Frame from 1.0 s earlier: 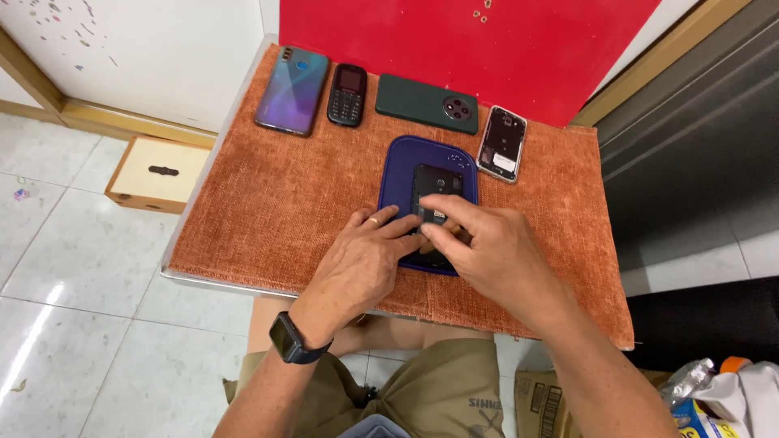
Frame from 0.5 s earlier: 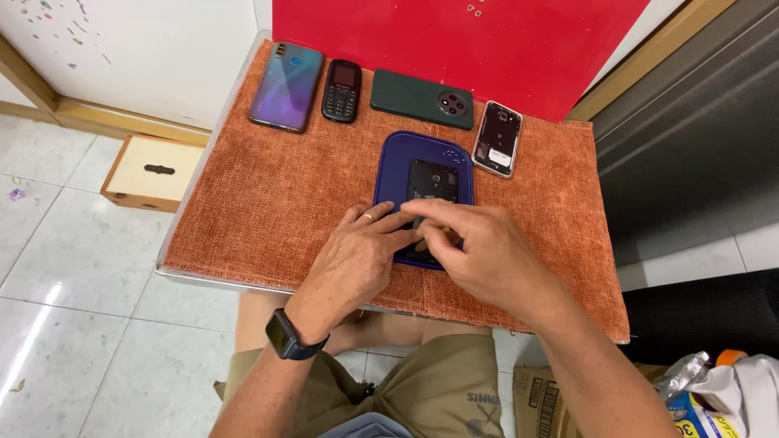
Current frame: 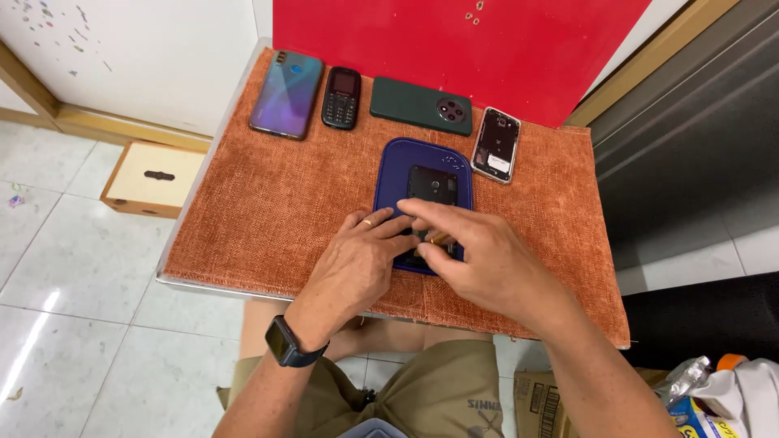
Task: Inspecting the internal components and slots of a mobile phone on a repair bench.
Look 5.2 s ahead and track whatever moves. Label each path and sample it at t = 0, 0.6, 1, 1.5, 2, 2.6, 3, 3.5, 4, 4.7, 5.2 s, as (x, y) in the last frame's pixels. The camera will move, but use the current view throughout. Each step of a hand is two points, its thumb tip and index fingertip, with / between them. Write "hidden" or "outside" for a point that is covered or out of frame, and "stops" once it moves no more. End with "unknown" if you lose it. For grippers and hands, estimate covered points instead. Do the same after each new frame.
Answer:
left hand: (388, 242)/(419, 245) (387, 244)/(415, 243) (390, 243)/(416, 244) (383, 238)/(424, 228) (389, 237)/(419, 236) (390, 238)/(423, 230) (392, 238)/(417, 234) (400, 240)/(418, 242) stops
right hand: (429, 243)/(396, 192) (428, 229)/(413, 201) (421, 229)/(404, 198) (428, 240)/(399, 209) (418, 241)/(399, 204) (431, 245)/(401, 212) (433, 239)/(411, 206) (426, 237)/(393, 194) (436, 234)/(409, 198) (432, 241)/(398, 210) (430, 240)/(397, 198)

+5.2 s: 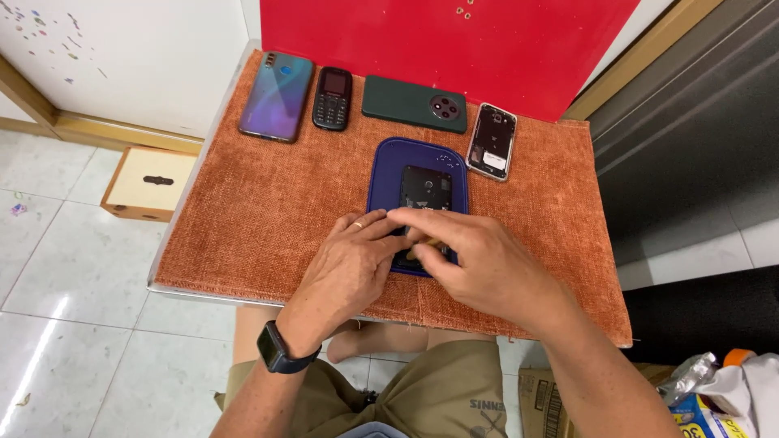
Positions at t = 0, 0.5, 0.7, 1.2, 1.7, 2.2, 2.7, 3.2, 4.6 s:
small gold screwdriver: (427, 245) (431, 243) (427, 249) (435, 242) (439, 241) (441, 236) (430, 242) (429, 249) (426, 250)
right hand: (420, 246)/(386, 205) (423, 240)/(394, 201) (417, 253)/(381, 208) (426, 244)/(393, 205) (433, 247)/(409, 200) (435, 239)/(411, 199) (427, 245)/(388, 211) (415, 252)/(387, 217) (422, 251)/(386, 220)

